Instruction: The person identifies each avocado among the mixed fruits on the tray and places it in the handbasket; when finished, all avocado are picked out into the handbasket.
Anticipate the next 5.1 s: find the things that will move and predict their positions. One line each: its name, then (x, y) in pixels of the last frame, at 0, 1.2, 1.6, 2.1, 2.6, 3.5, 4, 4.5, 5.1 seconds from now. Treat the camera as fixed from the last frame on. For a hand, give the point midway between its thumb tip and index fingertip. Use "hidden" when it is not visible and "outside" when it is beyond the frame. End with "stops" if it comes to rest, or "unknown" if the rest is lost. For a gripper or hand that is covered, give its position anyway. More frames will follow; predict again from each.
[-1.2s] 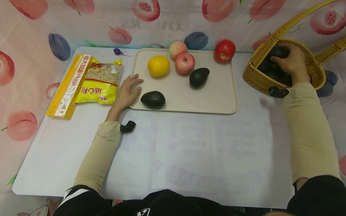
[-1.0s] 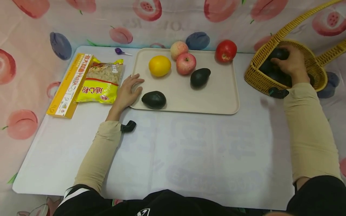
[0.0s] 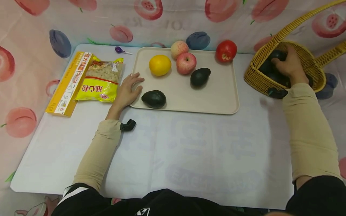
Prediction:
dark green avocado: (200, 77) (200, 77) (200, 77) (200, 77) (200, 77) (202, 80) (208, 78) (220, 71) (237, 65)
right hand: (278, 51) (283, 56) (267, 56) (230, 64) (208, 73) (205, 80) (208, 78) (220, 71) (239, 64)

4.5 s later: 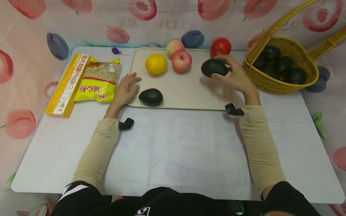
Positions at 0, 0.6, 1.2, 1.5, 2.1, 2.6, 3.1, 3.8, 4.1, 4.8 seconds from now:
dark green avocado: (214, 68) (231, 61) (252, 58) (263, 58) (279, 61) (280, 62) stops
right hand: (214, 68) (232, 60) (254, 57) (266, 56) (281, 59) (282, 59) (284, 58) (284, 57) (284, 56) (272, 52)

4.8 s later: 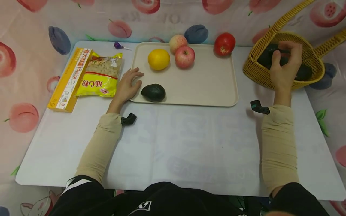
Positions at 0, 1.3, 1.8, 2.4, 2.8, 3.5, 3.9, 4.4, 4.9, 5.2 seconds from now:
dark green avocado: (154, 92) (154, 92) (154, 92) (153, 93) (156, 91) (175, 76) (191, 69) (218, 61) (253, 53) (271, 52)
right hand: (278, 47) (199, 70) (170, 84) (156, 94) (159, 91) (178, 76) (194, 69) (221, 61) (258, 52) (277, 51)

